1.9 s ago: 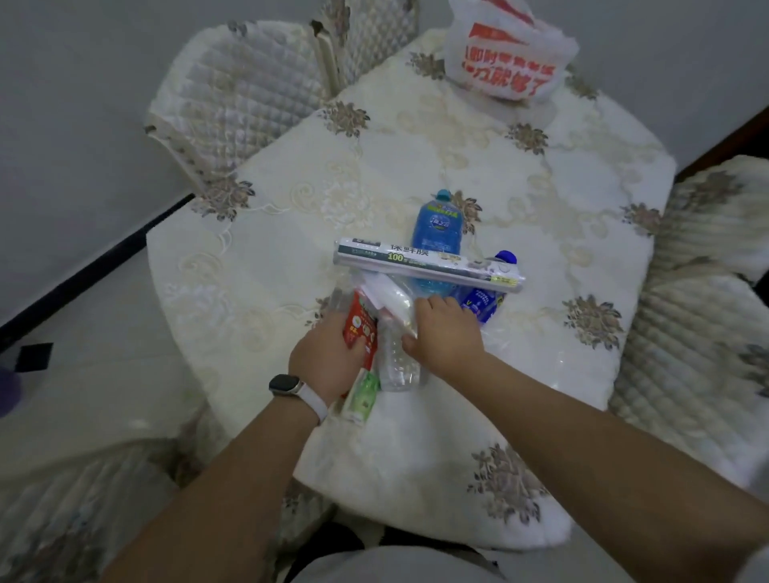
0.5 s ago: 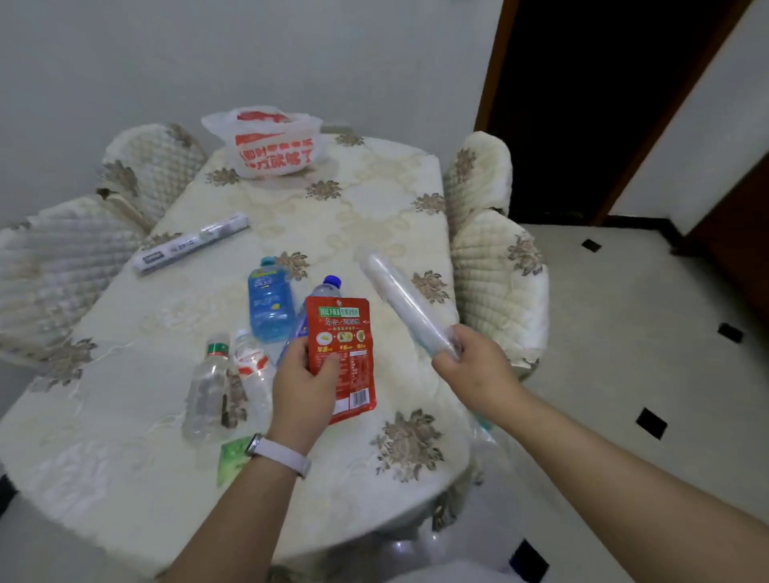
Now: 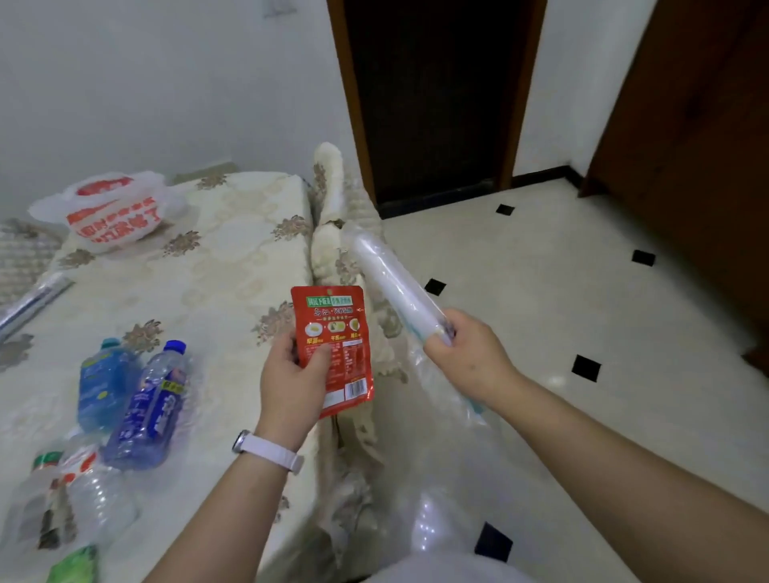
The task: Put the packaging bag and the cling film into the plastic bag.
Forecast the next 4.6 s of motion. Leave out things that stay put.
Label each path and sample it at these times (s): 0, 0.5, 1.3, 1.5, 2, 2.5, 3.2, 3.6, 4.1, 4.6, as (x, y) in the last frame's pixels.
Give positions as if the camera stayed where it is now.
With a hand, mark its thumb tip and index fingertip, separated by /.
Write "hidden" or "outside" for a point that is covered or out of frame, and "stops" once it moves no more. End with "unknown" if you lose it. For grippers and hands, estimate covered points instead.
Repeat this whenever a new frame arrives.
red snack packet: (333, 346) (451, 270) (482, 148) (490, 130) (459, 89) (386, 86) (309, 85) (275, 94) (203, 119) (155, 144)
clear plastic-wrapped roll with teal strip: (406, 298) (529, 238) (545, 121) (550, 99) (503, 56) (415, 53) (326, 59) (276, 66) (196, 85) (138, 112)
left hand: (325, 343)/(318, 327) (452, 260)/(448, 251) (482, 132)/(479, 126) (492, 112)/(487, 110) (463, 73)/(459, 69) (385, 70)/(380, 72) (308, 75)/(304, 73) (273, 84)/(268, 85) (200, 111)/(196, 110) (152, 137)/(147, 137)
right hand: (434, 339)/(440, 344) (554, 287)/(553, 289) (554, 142)/(555, 147) (561, 122)/(563, 124) (519, 73)/(519, 72) (431, 59)/(427, 58) (341, 65)/(341, 65) (296, 75)/(299, 72) (218, 88)/(219, 90) (159, 120)/(158, 120)

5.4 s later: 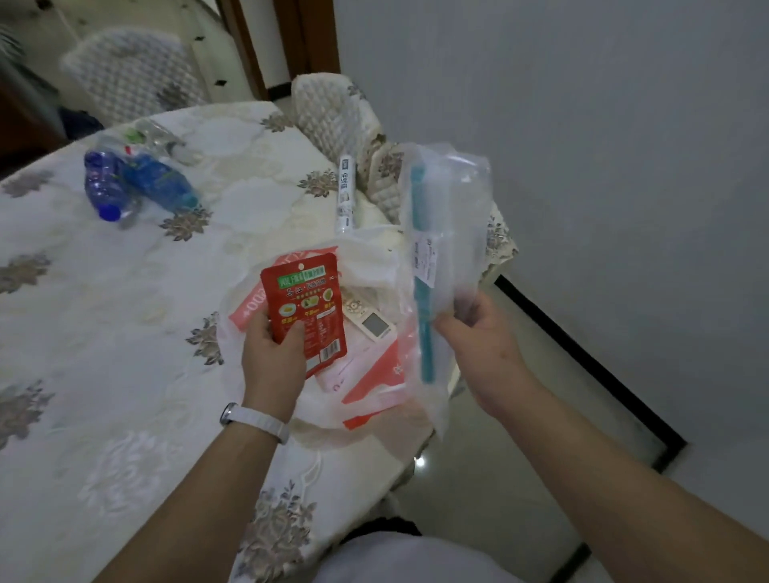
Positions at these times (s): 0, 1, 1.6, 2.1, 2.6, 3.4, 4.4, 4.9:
red snack packet: (305, 313) (335, 368) stops
clear plastic-wrapped roll with teal strip: (442, 270) (290, 289) (306, 336) (304, 336) (332, 346) stops
white labeled cling film roll: (346, 195) (346, 195) (346, 195) (346, 195) (346, 195) (347, 189) (286, 216) (318, 311)
left hand: (296, 316)/(286, 296) (288, 336)/(281, 327) (213, 352)/(223, 350) (213, 326)/(194, 315) (293, 226)/(278, 215) (359, 212)/(348, 215) (325, 265)/(308, 245) (306, 374)/(294, 358)
right hand: (432, 315)/(433, 304) (341, 274)/(328, 264) (348, 294)/(325, 293) (333, 315)/(322, 298) (340, 205)/(346, 196) (374, 201)/(376, 201) (358, 237)/(345, 222) (373, 313)/(368, 298)

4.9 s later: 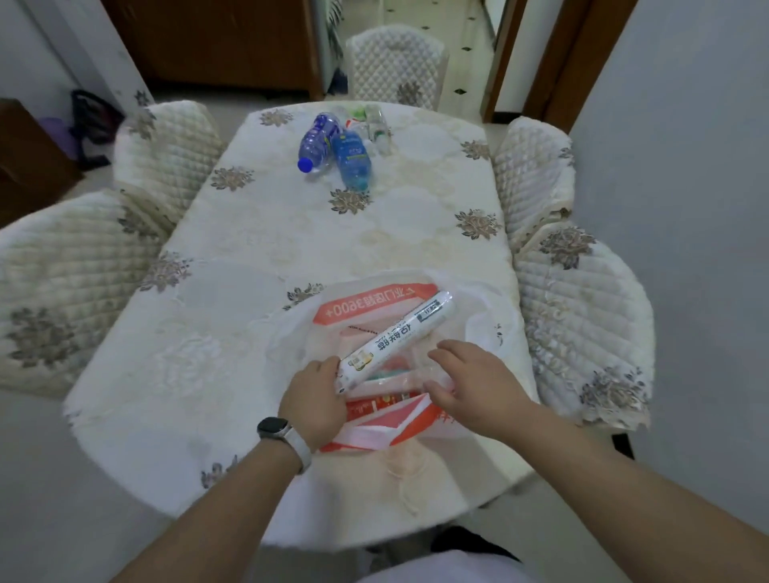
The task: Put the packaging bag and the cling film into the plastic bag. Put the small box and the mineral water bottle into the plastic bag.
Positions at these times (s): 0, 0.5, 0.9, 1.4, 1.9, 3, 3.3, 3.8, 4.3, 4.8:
left hand: (341, 392)/(342, 370) (346, 374)/(352, 343) (335, 413)/(324, 378) (139, 523)/(115, 484) outside outside outside outside outside outside
right hand: (430, 386)/(438, 366) (429, 401)/(439, 378) (395, 402)/(393, 372) (216, 471)/(219, 426) outside outside outside outside outside outside/(10, 65)

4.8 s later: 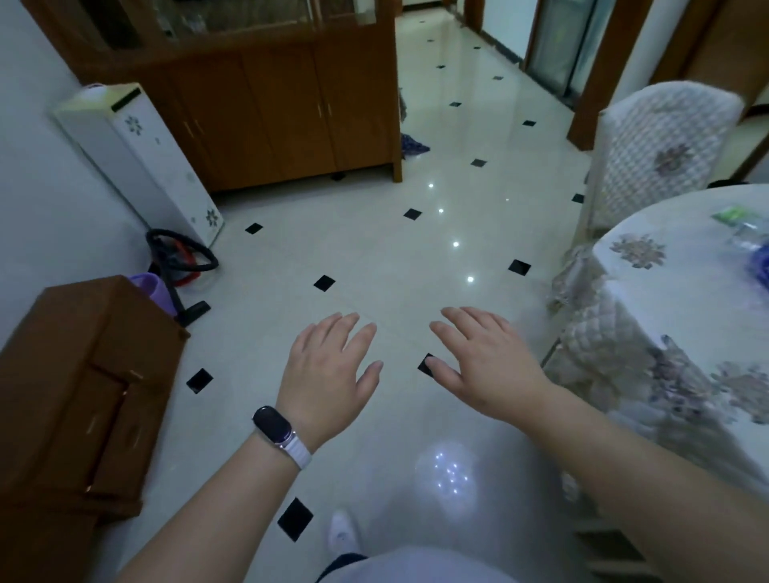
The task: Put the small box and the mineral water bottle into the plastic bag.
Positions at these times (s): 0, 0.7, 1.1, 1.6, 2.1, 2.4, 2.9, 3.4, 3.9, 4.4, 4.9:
small green box: (731, 215) (731, 215) (731, 215) (731, 215) (731, 215) (731, 215) (731, 215) (741, 220) (734, 226) (753, 200) (743, 192)
clear water bottle with red-white label: (751, 236) (751, 236) (751, 236) (751, 236) (751, 236) (751, 236) (751, 236) outside outside (760, 228) outside
left hand: (373, 361)/(364, 331) (391, 194)/(396, 181) (461, 171)/(468, 161) (569, 128)/(579, 121) (621, 114)/(636, 112) (643, 117)/(661, 117) (695, 153)/(709, 161) (740, 205)/(749, 210) (735, 213)/(741, 215) (755, 190)/(755, 185) (741, 182)/(747, 177)
right hand: (434, 359)/(444, 332) (439, 201)/(459, 195) (496, 188)/(512, 189) (604, 144)/(622, 150) (647, 133)/(669, 142) (654, 133)/(675, 148) (710, 175)/(733, 191) outside outside (747, 196)/(742, 206) (733, 148)/(754, 161)

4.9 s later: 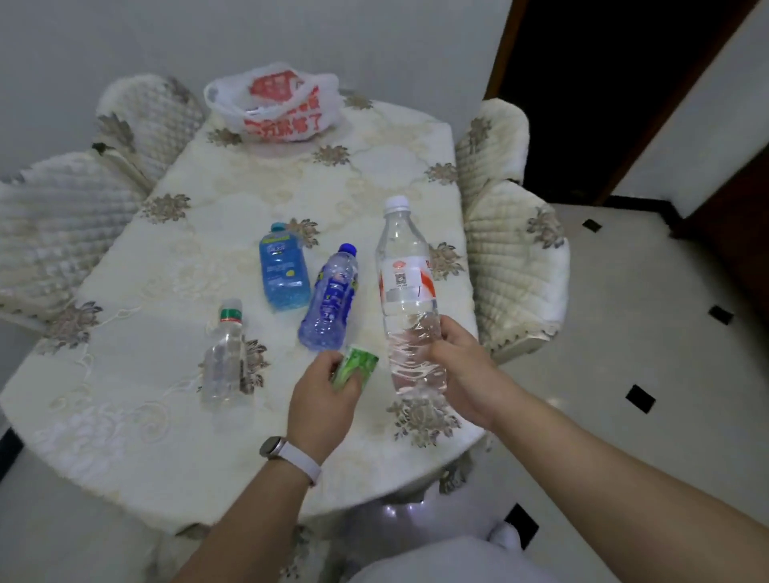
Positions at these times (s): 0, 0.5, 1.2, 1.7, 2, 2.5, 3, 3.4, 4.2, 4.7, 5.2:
small green box: (356, 367) (579, 303) (708, 229) (705, 137) (677, 118) (665, 64) (588, 55) (539, 16) (452, 0) (380, 18) (324, 34)
clear water bottle with red-white label: (408, 301) (662, 283) outside outside (733, 132) (697, 79) (624, 56) (567, 23) outside (387, 8) (322, 13)
left hand: (360, 371)/(353, 371) (592, 306)/(590, 302) (723, 227)/(719, 217) (715, 130)/(712, 124) (687, 111)/(685, 106) (674, 60)/(677, 51) (596, 48)/(596, 43) (545, 9)/(545, 4) outside (386, 9)/(385, 6) (328, 21)/(326, 21)
right hand: (417, 361)/(409, 332) (689, 325)/(675, 288) outside outside (735, 128)/(735, 125) (709, 72)/(709, 71) (633, 48)/(633, 46) (573, 15)/(572, 13) outside (401, 0)/outside (338, 1)/(330, 6)

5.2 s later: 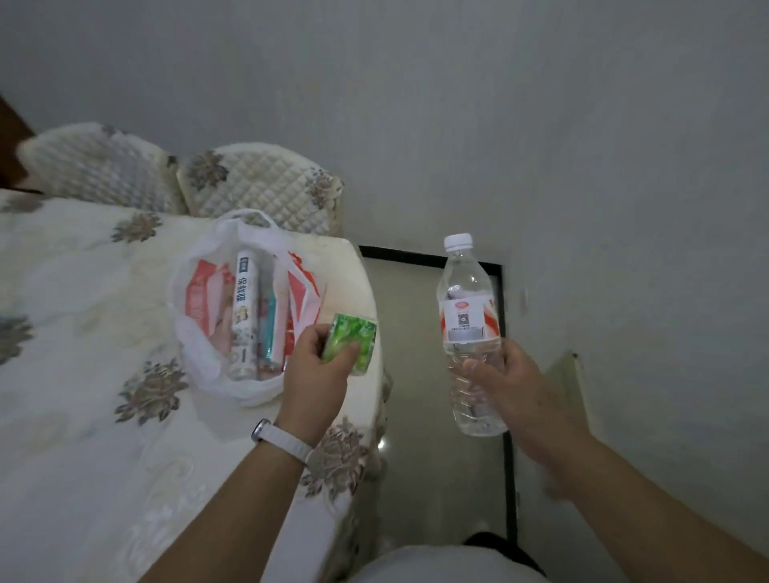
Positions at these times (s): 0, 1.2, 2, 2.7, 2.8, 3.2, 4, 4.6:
small green box: (351, 343) (255, 315) (259, 322) (259, 322) (259, 322) (259, 322) (259, 322) hidden
clear water bottle with red-white label: (472, 337) (290, 210) (191, 225) (195, 261) (193, 263) (180, 276) (200, 249) (200, 249)
white plastic bag with red print: (246, 307) (246, 307) (264, 320) (255, 301) (255, 300) (252, 299) (259, 269) (259, 269)
left hand: (354, 342)/(347, 337) (258, 298)/(251, 302) (201, 317)/(177, 327) (142, 303)/(145, 299) (143, 302)/(146, 295) (149, 301)/(151, 291) (220, 266)/(201, 269) (292, 329)/(264, 354)
right hand: (463, 366)/(466, 349) (303, 231)/(298, 221) (212, 252)/(194, 237) (211, 279)/(186, 263) (212, 281)/(186, 265) (205, 294)/(169, 276) (222, 229)/(193, 229) (275, 294)/(250, 302)

